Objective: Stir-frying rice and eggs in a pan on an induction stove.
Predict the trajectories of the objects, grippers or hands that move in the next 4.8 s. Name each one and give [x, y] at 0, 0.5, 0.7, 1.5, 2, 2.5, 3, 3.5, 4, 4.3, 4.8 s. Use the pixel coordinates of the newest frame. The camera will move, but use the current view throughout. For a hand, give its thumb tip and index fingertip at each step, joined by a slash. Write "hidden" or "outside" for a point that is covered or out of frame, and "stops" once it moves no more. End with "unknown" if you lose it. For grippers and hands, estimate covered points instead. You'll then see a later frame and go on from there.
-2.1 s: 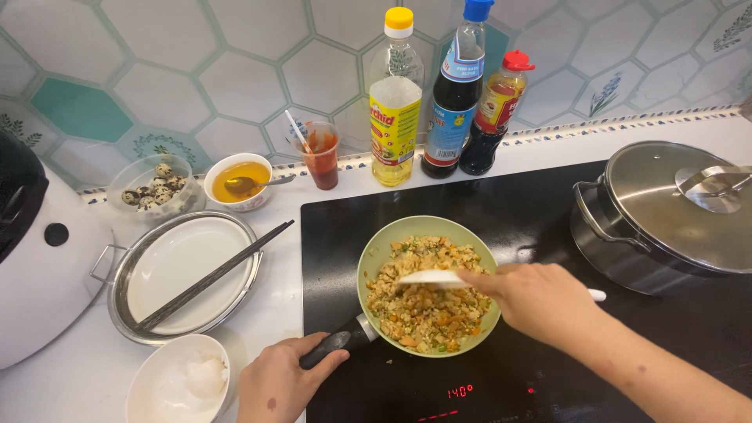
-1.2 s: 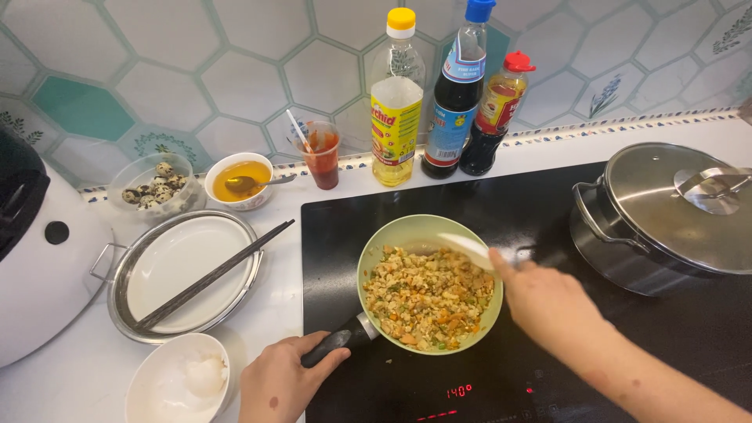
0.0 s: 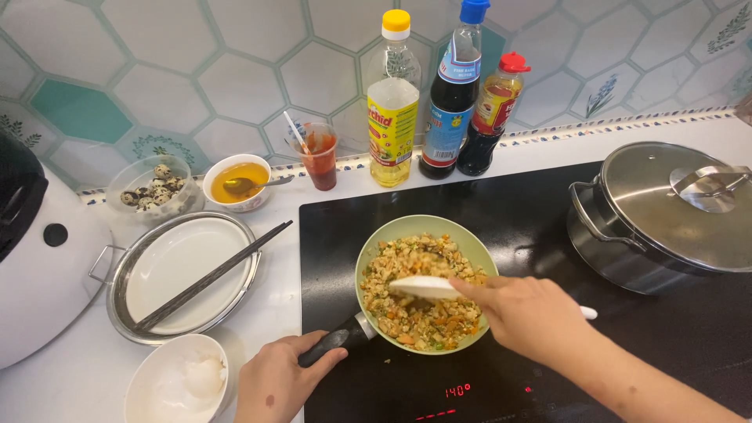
white plastic rice paddle: [451, 289] [460, 265] [465, 291] [477, 288] [457, 247] [440, 254] [437, 263] [474, 240] [458, 268] [434, 293] [446, 261]
right hand: [488, 313]/[445, 280] [503, 294]/[455, 259] [511, 301]/[467, 276] [531, 294]/[475, 282] [506, 266]/[452, 243] [487, 269]/[444, 244] [477, 281]/[429, 260] [489, 270]/[468, 233] [484, 291]/[456, 253] [460, 316]/[431, 279] [471, 287]/[446, 249]

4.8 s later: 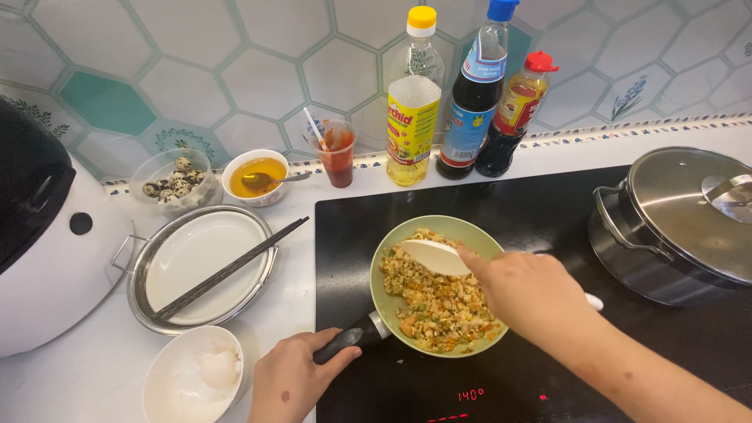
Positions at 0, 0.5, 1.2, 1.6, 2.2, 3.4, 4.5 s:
white plastic rice paddle: [461, 262] [462, 231] [474, 248] [475, 291] [460, 276] [491, 273] [509, 262]
right hand: [486, 290]/[461, 250] [494, 259]/[456, 228] [513, 273]/[465, 257] [511, 307]/[474, 275] [505, 293]/[456, 271] [533, 294]/[482, 269] [562, 261]/[502, 255]

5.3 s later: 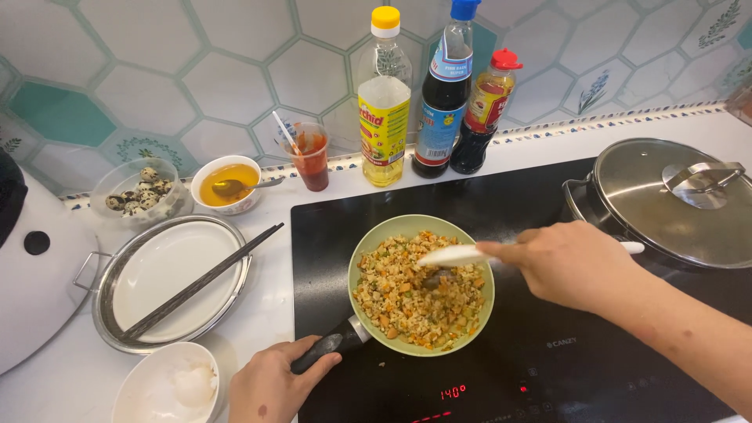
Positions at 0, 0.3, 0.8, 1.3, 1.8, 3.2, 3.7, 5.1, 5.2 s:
white plastic rice paddle: [477, 253] [469, 272] [467, 243] [426, 251] [428, 263] [441, 276] [464, 300] [462, 255] [454, 274]
right hand: [522, 269]/[472, 255] [515, 301]/[475, 258] [505, 281]/[472, 238] [464, 272]/[423, 245] [467, 282]/[415, 267] [486, 289]/[435, 273] [502, 298]/[461, 289] [512, 271]/[454, 248] [504, 279]/[453, 261]

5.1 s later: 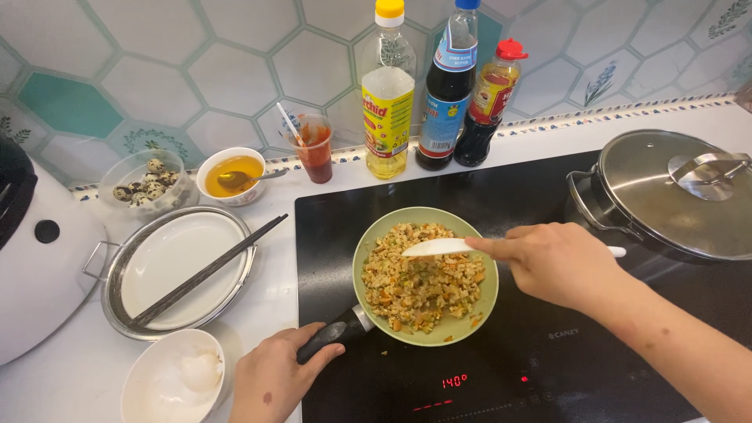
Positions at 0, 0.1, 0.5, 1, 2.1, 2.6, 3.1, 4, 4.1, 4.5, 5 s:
white plastic rice paddle: [466, 246] [458, 265] [458, 259] [463, 264] [439, 238] [430, 256] [448, 235] [447, 273] [440, 259] [441, 290] [445, 290]
left hand: [338, 351]/[324, 328] [337, 347]/[320, 324] [404, 371]/[386, 361] [464, 420]/[435, 414] [338, 347]/[314, 334] stops
right hand: [517, 262]/[459, 239] [509, 270]/[457, 252] [501, 274]/[458, 254] [497, 278]/[460, 256] [480, 259]/[438, 235] [473, 265]/[431, 246] [490, 257]/[446, 230] [469, 285]/[446, 264] [465, 273]/[440, 247] [461, 284]/[440, 270] [468, 301]/[441, 280]

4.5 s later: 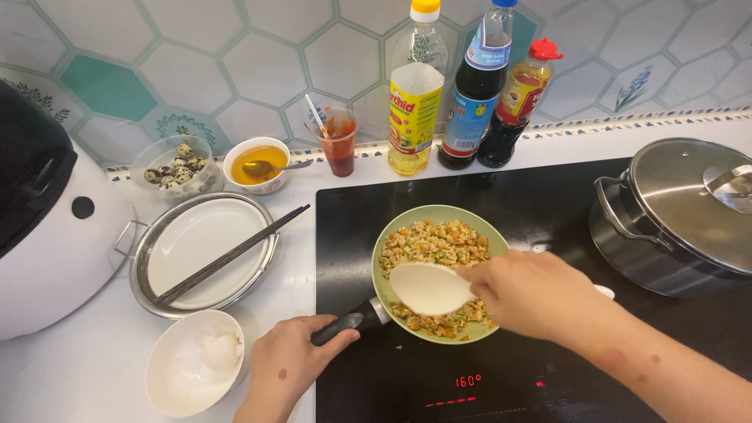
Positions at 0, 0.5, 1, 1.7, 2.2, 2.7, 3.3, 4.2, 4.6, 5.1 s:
white plastic rice paddle: [461, 288] [464, 288] [450, 246] [469, 240] [468, 278] [477, 262] [482, 285] [460, 273] [457, 244] [449, 260]
fried rice with egg and vegetables: [437, 278] [438, 275] [441, 280] [441, 292] [440, 294] [440, 285] stops
right hand: [481, 283]/[460, 268] [487, 300]/[460, 278] [494, 267]/[443, 252] [502, 269]/[459, 246] [500, 307]/[468, 271] [501, 284]/[475, 251] [518, 299]/[478, 266] [481, 279]/[457, 251] [484, 264]/[456, 229] [493, 271]/[448, 248]

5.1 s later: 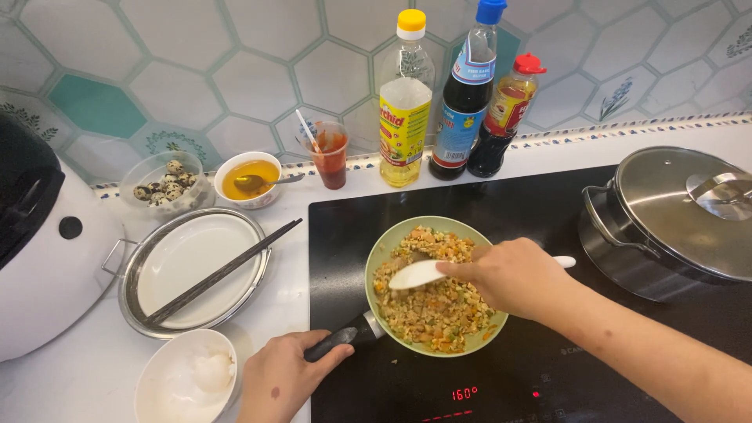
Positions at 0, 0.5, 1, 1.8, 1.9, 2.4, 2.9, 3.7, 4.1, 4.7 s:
white plastic rice paddle: [443, 269] [479, 236] [464, 291] [466, 293] [460, 304] [481, 316] [468, 288] [469, 244] [500, 260] [472, 244]
right hand: [487, 279]/[442, 257] [503, 269]/[471, 234] [495, 319]/[462, 281] [494, 310]/[459, 278] [486, 313]/[460, 283] [520, 325]/[481, 313] [496, 306]/[461, 286] [501, 273]/[462, 247] [526, 290]/[502, 247] [494, 274]/[472, 235]

